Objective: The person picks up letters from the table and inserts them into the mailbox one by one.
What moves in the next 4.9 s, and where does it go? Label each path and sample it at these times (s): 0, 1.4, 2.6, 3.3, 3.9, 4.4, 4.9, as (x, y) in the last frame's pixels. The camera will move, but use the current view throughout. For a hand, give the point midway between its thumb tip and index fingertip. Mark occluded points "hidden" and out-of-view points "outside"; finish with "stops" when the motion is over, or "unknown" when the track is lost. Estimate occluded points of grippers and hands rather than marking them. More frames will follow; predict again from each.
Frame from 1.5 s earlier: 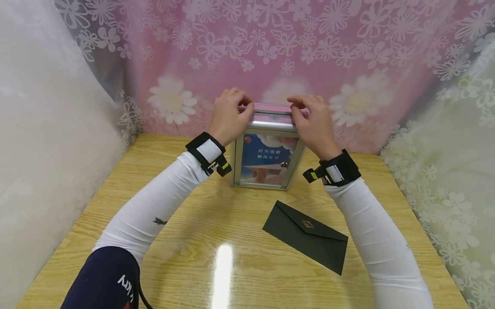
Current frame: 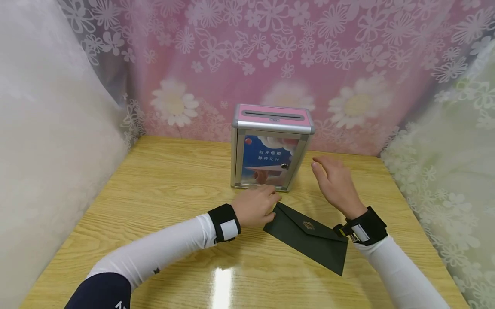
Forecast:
dark green envelope with gold emblem: (307, 237) (292, 238) (281, 202) (286, 167) (298, 117) (294, 113) (288, 91)
left hand: (281, 206) (283, 226) (276, 193) (265, 165) (275, 131) (275, 128) (271, 110)
right hand: (315, 162) (315, 173) (320, 175) (324, 170) (318, 154) (314, 128) (307, 105)

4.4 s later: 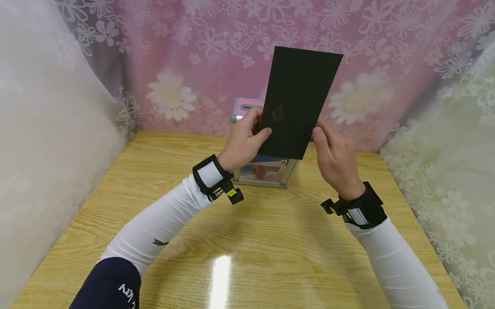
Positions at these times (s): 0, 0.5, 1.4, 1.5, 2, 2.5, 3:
dark green envelope with gold emblem: (294, 107) (288, 84) (291, 57) (292, 60) (280, 79) (281, 92) (274, 101)
left hand: (275, 123) (270, 105) (270, 75) (269, 75) (264, 70) (263, 91) (260, 93)
right hand: (314, 124) (307, 100) (309, 79) (309, 81) (301, 96) (313, 72) (295, 90)

